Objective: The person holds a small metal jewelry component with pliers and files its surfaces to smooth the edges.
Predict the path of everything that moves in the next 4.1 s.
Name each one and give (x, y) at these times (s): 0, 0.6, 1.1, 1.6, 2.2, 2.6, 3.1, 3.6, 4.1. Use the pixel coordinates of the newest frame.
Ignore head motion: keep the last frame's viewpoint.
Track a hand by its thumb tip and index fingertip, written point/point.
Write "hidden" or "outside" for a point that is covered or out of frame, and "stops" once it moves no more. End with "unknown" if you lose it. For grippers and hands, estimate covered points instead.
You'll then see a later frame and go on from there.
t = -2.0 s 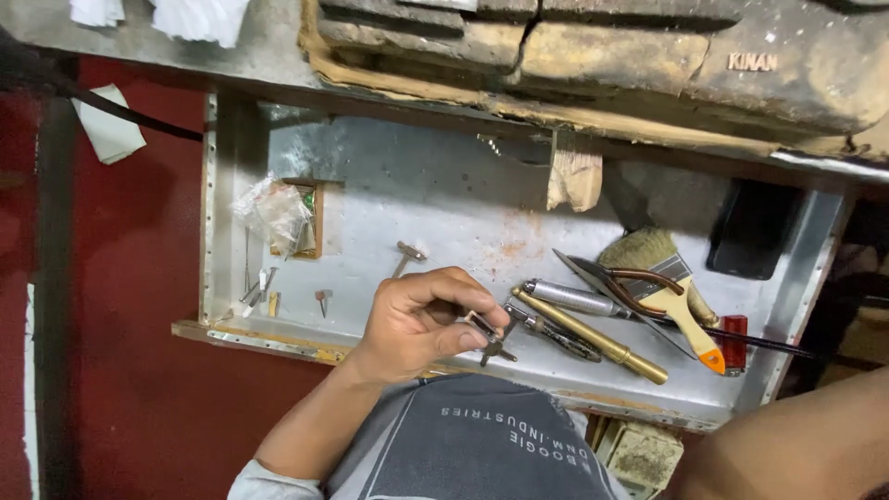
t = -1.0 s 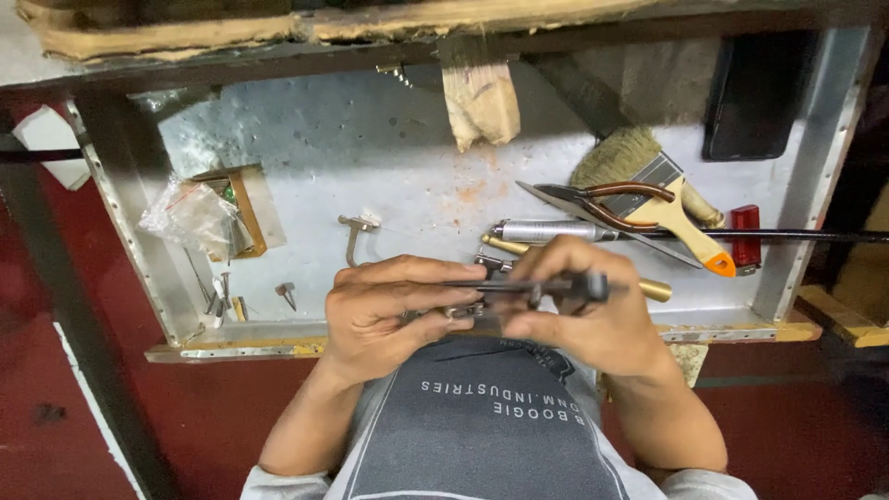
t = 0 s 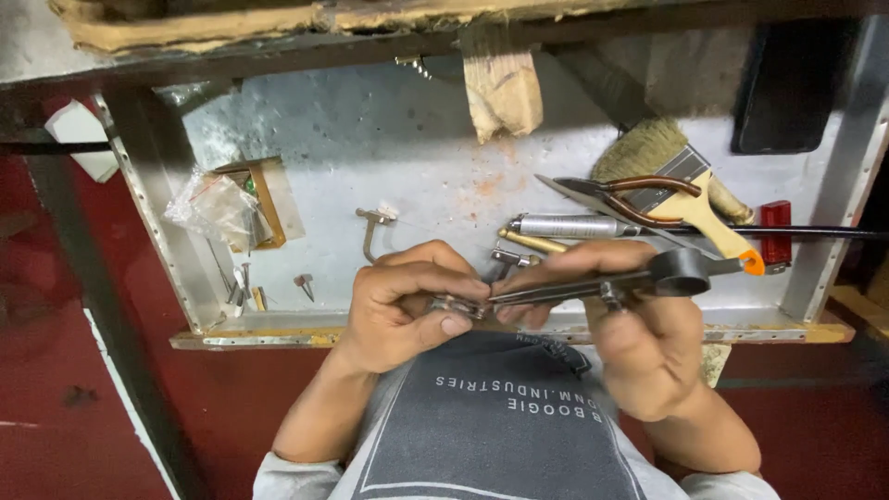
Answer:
steel spring dividers: (611, 283) (605, 294) (615, 278) (658, 284) (624, 312) (606, 310) (606, 306) (599, 313) (606, 333)
left hand: (469, 318)/(479, 286) (475, 324)/(483, 294) (471, 325)/(480, 297) (466, 322)/(470, 293) (474, 328)/(485, 300) stops
right hand: (606, 313)/(565, 265) (562, 312)/(534, 291) (628, 300)/(568, 260) (620, 305)/(610, 269) (579, 319)/(574, 302) (547, 323)/(531, 294) (556, 321)/(573, 297) (536, 328)/(548, 293) (548, 340)/(570, 313)

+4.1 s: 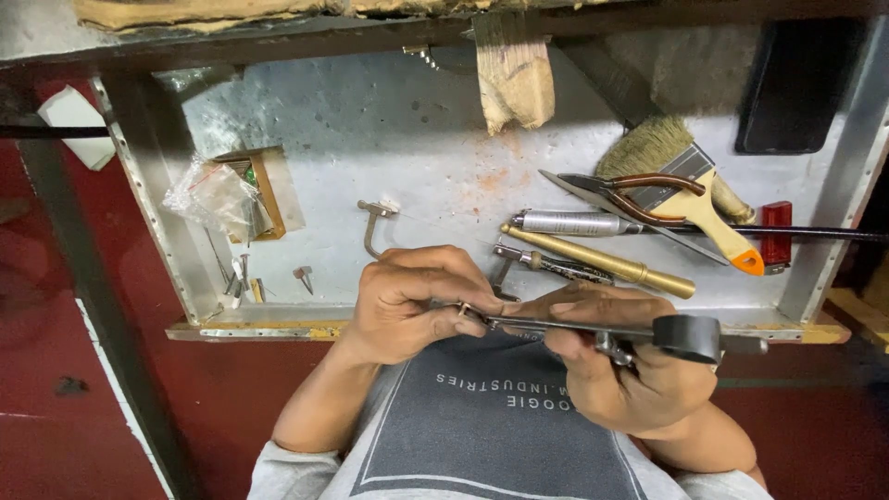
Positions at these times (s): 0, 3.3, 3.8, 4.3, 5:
small metal ring with rectangular setting: (472, 312) (471, 310) (466, 318) (456, 297) (465, 295)
steel spring dividers: (618, 332) hidden hidden (733, 267) (628, 290)
left hand: (485, 329)/(494, 302) (483, 326)/(478, 290) (472, 329)/(470, 294) (457, 311)/(456, 275) (464, 310)/(465, 275)

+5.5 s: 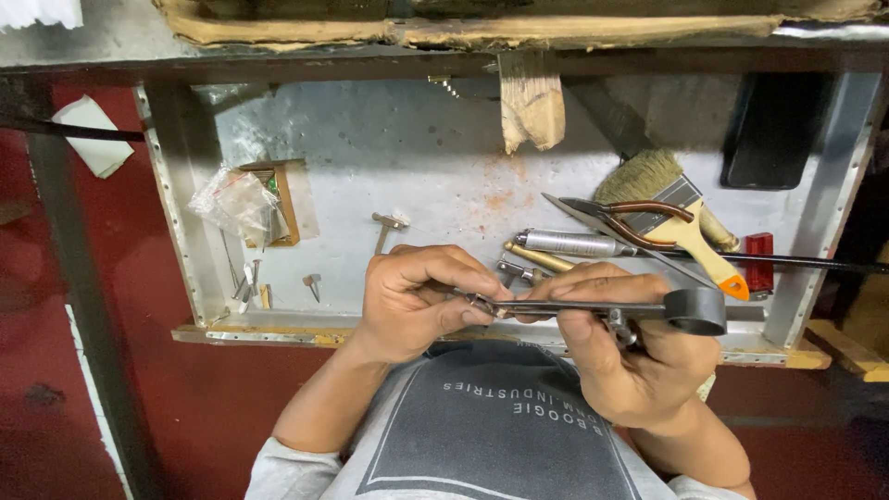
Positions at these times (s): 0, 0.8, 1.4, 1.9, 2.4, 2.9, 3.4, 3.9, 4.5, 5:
small metal ring with rectangular setting: (482, 303) (487, 302) (484, 300) (485, 301) (486, 298) (490, 299) (487, 297) (490, 298) (432, 277) (423, 255)
steel spring dividers: (618, 307) (629, 311) (621, 332) (627, 330) (630, 355) (624, 353) (612, 360) (614, 358) hidden hidden
left hand: (485, 312)/(490, 287) (486, 308)/(492, 283) (484, 306)/(488, 281) (488, 310)/(489, 283) (486, 307)/(491, 281) (490, 307)/(493, 280) (489, 305)/(492, 281) (484, 303)/(489, 277) (452, 300)/(432, 288) (439, 284)/(433, 261)
right hand: (569, 313)/(575, 304) (571, 313)/(585, 309) (560, 324)/(583, 299) (560, 322)/(585, 311) (560, 342)/(560, 316) (548, 338)/(538, 316) (540, 339)/(551, 316) (551, 334)/(555, 306) outside (542, 104)/(555, 108)

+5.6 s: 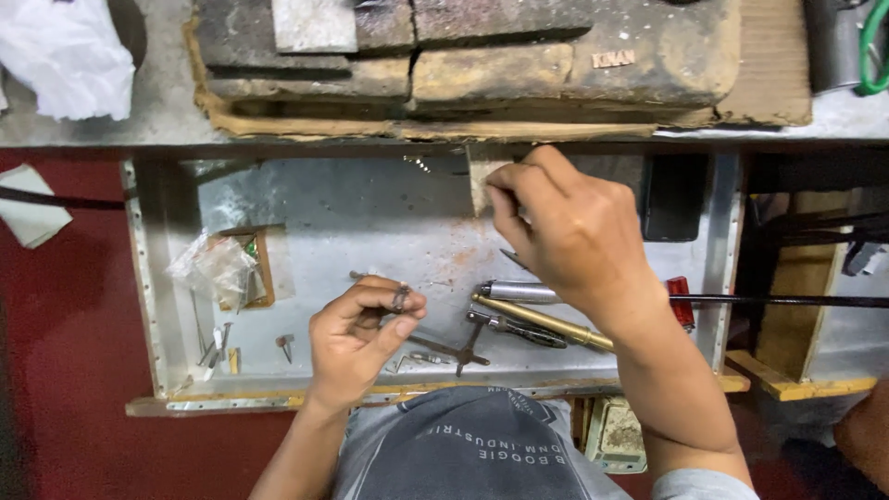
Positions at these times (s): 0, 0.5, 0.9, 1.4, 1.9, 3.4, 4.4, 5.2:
small metal ring with rectangular setting: (399, 299) (411, 274) (418, 288) (398, 299) (400, 324) (466, 349) (465, 351) (480, 354)
brown-handled pliers: (571, 264) (571, 264) (571, 264) (552, 252) (534, 343) (532, 361) (523, 354) (538, 359)
left hand: (414, 323)/(409, 304) (437, 327)/(421, 281) (445, 326)/(419, 296) (440, 332)/(404, 304) (448, 345)/(418, 322) (487, 358)/(464, 346) (477, 354)/(460, 345) (490, 356)/(475, 346)
right hand: (495, 181)/(502, 182) (460, 317)/(466, 324) (476, 321)/(471, 321) (565, 271)/(578, 264) (528, 367)/(573, 351) (523, 376)/(552, 382) (512, 375)/(550, 368) (524, 378)/(556, 368)

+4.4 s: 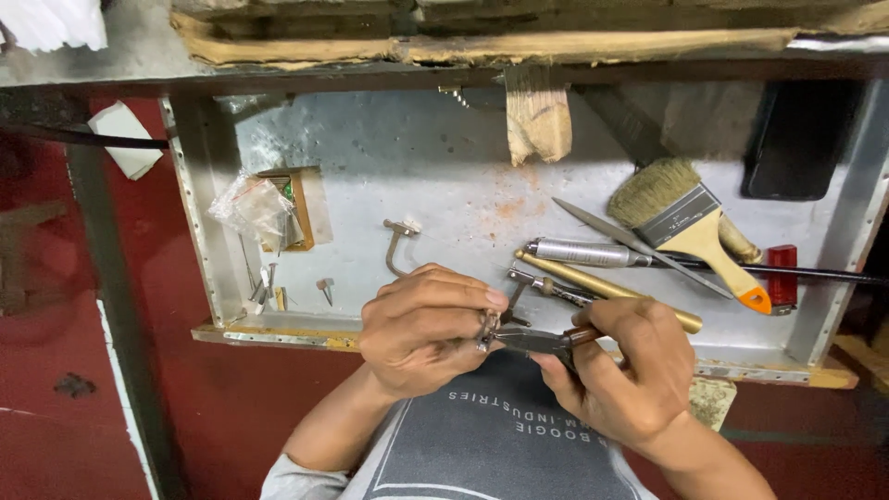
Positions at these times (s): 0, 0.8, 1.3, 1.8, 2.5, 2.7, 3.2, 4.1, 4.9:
small metal ring with rectangular setting: (488, 331) (502, 339) (502, 344) (503, 342) (503, 351) (500, 348) (497, 350) (474, 304) (481, 284)
brown-handled pliers: (556, 340) (570, 357) (572, 360) (572, 359) (571, 363) (568, 358) (566, 363) (604, 343) (590, 328)
left hand: (501, 336)/(482, 324) (513, 342)/(496, 330) (511, 351)/(499, 337) (512, 348)/(496, 336) (512, 354)/(497, 345) (510, 352)/(495, 344) (505, 353)/(494, 342) (490, 340)/(484, 315) (466, 299)/(489, 301)
right hand: (541, 360)/(589, 355) (553, 369)/(595, 358) (550, 374)/(595, 361) (554, 374)/(600, 367) (552, 374)/(595, 363) (549, 373)/(595, 360) (548, 376)/(594, 366) (587, 361)/(615, 357) (579, 344)/(608, 343)

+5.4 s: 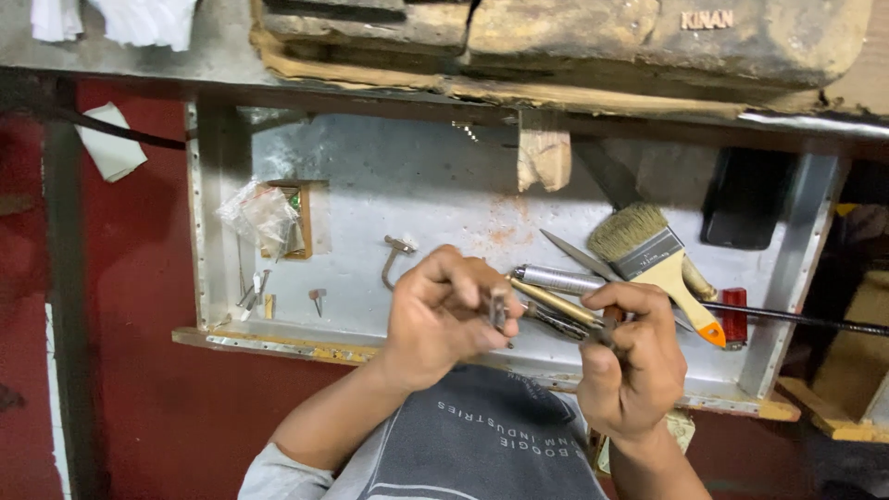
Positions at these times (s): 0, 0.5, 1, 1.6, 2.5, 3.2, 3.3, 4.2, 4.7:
small metal ring with rectangular setting: (497, 310) (534, 339) (533, 339) (535, 345) (533, 346) (531, 336) (531, 337) (534, 335) (478, 303)
brown-handled pliers: (606, 331) (635, 359) (631, 354) (613, 365) (604, 371) (626, 351) (625, 352) (632, 349) (609, 202)
left hand: (500, 338)/(475, 307) (545, 359)/(512, 334) (535, 348)/(527, 321) (531, 353)/(531, 330) (519, 351)/(530, 334) (517, 344)/(522, 320) (519, 344)/(522, 319) (530, 343)/(533, 318) (487, 324)/(473, 303)
right hand: (597, 347)/(606, 356) (561, 345)/(582, 333) (560, 350)/(594, 351) (556, 359)/(606, 384) (552, 360)/(604, 381) (554, 345)/(603, 367) (553, 346)/(598, 362) (559, 340)/(608, 372) (578, 184)/(613, 237)

